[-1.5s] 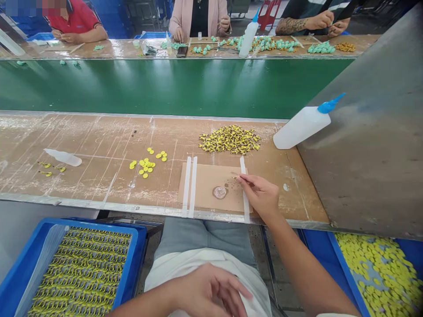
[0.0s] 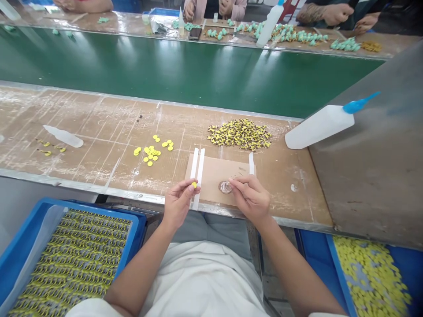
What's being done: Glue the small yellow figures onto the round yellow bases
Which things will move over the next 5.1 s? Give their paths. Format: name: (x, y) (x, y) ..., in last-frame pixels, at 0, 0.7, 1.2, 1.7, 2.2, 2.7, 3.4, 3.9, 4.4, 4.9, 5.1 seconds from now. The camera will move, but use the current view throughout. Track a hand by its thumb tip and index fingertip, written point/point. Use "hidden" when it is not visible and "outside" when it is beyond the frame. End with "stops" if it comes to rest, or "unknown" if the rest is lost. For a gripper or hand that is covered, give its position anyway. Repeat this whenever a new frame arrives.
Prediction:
round yellow base: (194, 185) (203, 192) (219, 201) (218, 203) (220, 207) (205, 194) (199, 186) stops
small yellow and dark figure: (227, 182) (239, 186) (231, 197) (231, 199) (236, 198) (252, 191) (235, 184) (235, 184) (232, 185) (230, 186) (234, 184)
left hand: (193, 187)/(193, 180) (201, 194)/(202, 186) (216, 201)/(218, 193) (216, 201)/(219, 195) (218, 206)/(221, 199) (203, 195)/(203, 188) (198, 187)/(196, 180) stops
right hand: (235, 186)/(228, 181) (245, 186)/(245, 180) (237, 198)/(239, 191) (238, 199)/(240, 193) (242, 194)/(237, 190) (257, 193)/(261, 187) (241, 189)/(236, 182) (241, 188)/(238, 182) (238, 189)/(236, 186) (235, 189)/(232, 186) (239, 187)/(238, 183)

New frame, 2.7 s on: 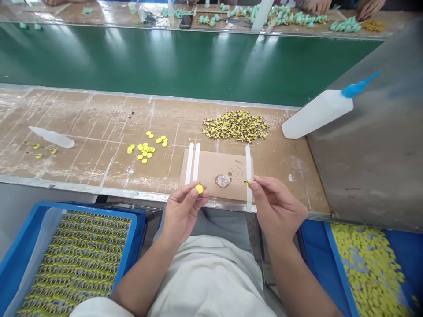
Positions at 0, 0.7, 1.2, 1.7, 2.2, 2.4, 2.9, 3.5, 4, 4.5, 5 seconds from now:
round yellow base: (199, 188) (193, 181) (192, 180) (193, 182) (193, 182) (194, 182) (210, 191) (208, 193) (209, 193) (210, 195) (213, 197)
small yellow and dark figure: (247, 183) (231, 177) (231, 177) (228, 179) (226, 179) (230, 177) (221, 190) (216, 193) (216, 193) (215, 195) (218, 197)
left hand: (197, 190)/(197, 183) (192, 182)/(190, 176) (192, 184)/(190, 177) (193, 184)/(191, 177) (193, 184)/(191, 176) (193, 185)/(191, 177) (208, 192)/(209, 184) (207, 194)/(208, 185) (208, 195)/(208, 186) (210, 196)/(210, 189) (214, 200)/(212, 192)
right hand: (253, 185)/(256, 179) (237, 182)/(232, 175) (237, 181)/(233, 174) (233, 182)/(231, 179) (231, 182)/(228, 179) (234, 180)/(234, 176) (229, 194)/(229, 188) (224, 196)/(225, 192) stops

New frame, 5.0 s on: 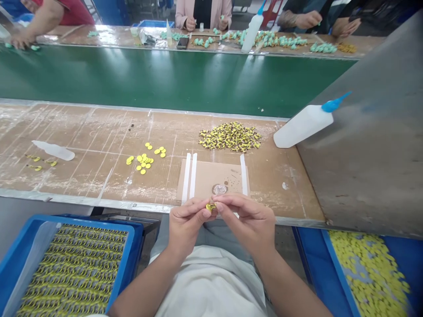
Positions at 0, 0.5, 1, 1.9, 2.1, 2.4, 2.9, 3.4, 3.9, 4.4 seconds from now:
round yellow base: (209, 207) (211, 210) (216, 242) (222, 244) (221, 243) (218, 242) (213, 233) (212, 222) (210, 219) (207, 221)
small yellow and dark figure: (213, 207) (214, 208) (218, 236) (223, 238) (223, 236) (219, 235) (215, 229) (215, 220) (213, 217) (210, 219)
left hand: (210, 211)/(208, 202) (214, 214)/(211, 204) (219, 249)/(211, 232) (227, 262)/(215, 235) (225, 251)/(216, 235) (221, 250)/(213, 229) (217, 239)/(201, 210) (211, 226)/(200, 212) (210, 225)/(200, 212) (208, 226)/(201, 216)
right hand: (220, 206)/(218, 204) (220, 210)/(221, 208) (223, 238)/(225, 230) (226, 243)/(229, 228) (224, 239)/(228, 224) (219, 242)/(222, 224) (216, 228)/(223, 220) (217, 220)/(225, 217) (214, 215)/(220, 216) (212, 217)/(220, 218)

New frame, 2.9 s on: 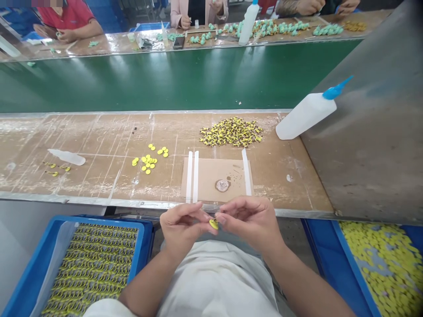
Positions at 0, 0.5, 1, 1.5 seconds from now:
round yellow base: (213, 225) (213, 215) (211, 213) (208, 215)
small yellow and dark figure: (215, 221) (215, 213) (213, 211) (211, 213)
left hand: (218, 231)/(201, 204) (212, 219)/(201, 206) stops
right hand: (215, 220)/(223, 213) (216, 213)/(225, 210) (215, 209)/(221, 209) (212, 210)/(220, 211)

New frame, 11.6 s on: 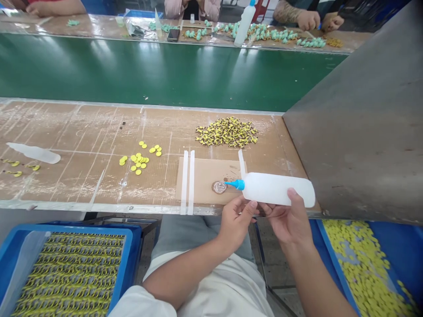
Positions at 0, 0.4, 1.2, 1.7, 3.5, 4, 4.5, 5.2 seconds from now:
white glue bottle with blue nozzle: (278, 189) (274, 173) (301, 123) (294, 124) (287, 105) stops
left hand: (257, 201)/(260, 198) (303, 194)/(267, 154) (329, 133)/(309, 111) (321, 132)/(299, 101) (122, 176)/(106, 167) (120, 165)/(113, 158) (116, 158)/(104, 155) (219, 248)/(218, 232)
right hand: (288, 188)/(281, 180) (296, 169)/(276, 164) (285, 195)/(279, 192) (266, 162)/(263, 159) (242, 122)/(247, 123) (242, 120)/(241, 122) (247, 162)/(248, 160) (250, 160)/(247, 159)

